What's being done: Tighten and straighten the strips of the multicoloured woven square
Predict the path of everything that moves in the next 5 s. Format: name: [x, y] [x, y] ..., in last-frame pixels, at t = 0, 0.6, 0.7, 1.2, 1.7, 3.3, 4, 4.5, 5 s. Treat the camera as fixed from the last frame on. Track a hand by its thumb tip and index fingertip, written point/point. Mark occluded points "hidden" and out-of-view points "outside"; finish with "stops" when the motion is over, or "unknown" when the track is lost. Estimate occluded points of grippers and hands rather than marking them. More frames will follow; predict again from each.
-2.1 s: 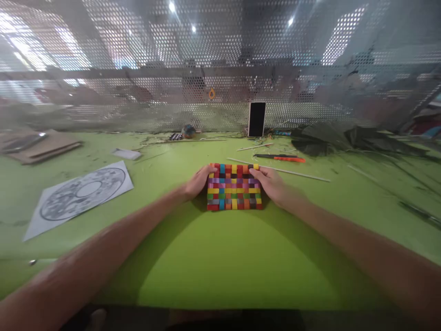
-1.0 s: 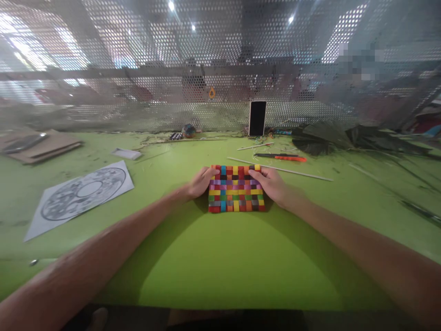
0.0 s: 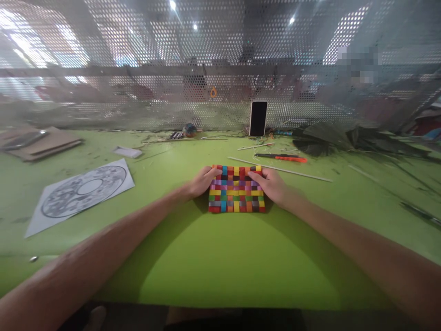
left hand: [221, 171]/[223, 181] [227, 170]/[227, 178] [227, 170]/[227, 179] [227, 172]/[227, 180] [228, 171]/[226, 183] [231, 170]/[228, 182] [221, 169]/[226, 181] stops

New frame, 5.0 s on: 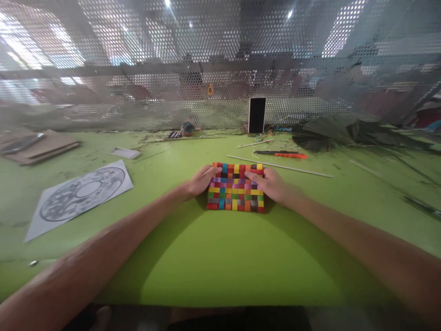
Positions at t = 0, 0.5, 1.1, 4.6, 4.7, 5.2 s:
multicoloured woven square: [236, 188] [231, 179] [231, 180] [232, 177] [232, 173] [234, 170]
left hand: [223, 168]/[224, 180] [219, 160]/[220, 162] [219, 158]/[216, 163] unknown
right hand: [243, 172]/[249, 184] [244, 172]/[241, 176] [243, 172]/[239, 174] [244, 171]/[241, 173] [245, 168]/[243, 169] [247, 165]/[243, 167]

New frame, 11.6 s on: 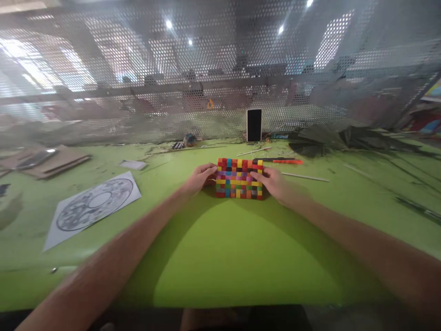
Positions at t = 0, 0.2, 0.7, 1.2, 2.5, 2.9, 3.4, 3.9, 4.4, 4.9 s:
multicoloured woven square: [240, 178] [239, 179] [243, 183] [242, 181] [239, 181] [236, 181] [238, 179] [234, 177] [233, 175] [226, 177]
left hand: [219, 167]/[220, 170] [220, 168]/[221, 171] [222, 178]/[222, 176] [224, 174]/[224, 178] [224, 175]/[223, 184] [222, 172]/[222, 179] [225, 175]/[225, 172] [223, 170]/[225, 157] [228, 168]/[233, 165] [229, 165]/[230, 166]
right hand: [249, 172]/[249, 176] [249, 172]/[249, 177] [250, 173]/[249, 175] [250, 170]/[250, 172] [253, 165]/[249, 170] [258, 162]/[258, 163] unknown

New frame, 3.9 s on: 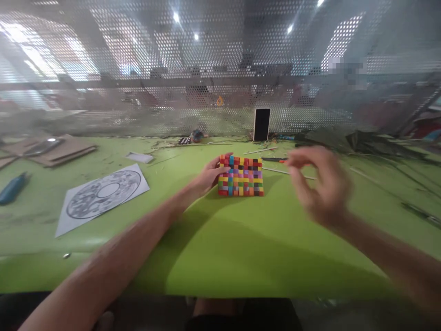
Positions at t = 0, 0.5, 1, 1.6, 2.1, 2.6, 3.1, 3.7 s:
left hand: [231, 168]/[233, 155] [237, 167]/[242, 164] [238, 164]/[238, 165] [239, 164]/[236, 166] [233, 161]/[234, 165] [230, 158]/[237, 165] [239, 175]/[235, 172] [239, 177]/[235, 171]
right hand: [279, 161]/[280, 150] [246, 158]/[242, 162] [238, 170]/[235, 165] [243, 168]/[239, 175] [249, 159]/[245, 167] [244, 163]/[244, 174] stops

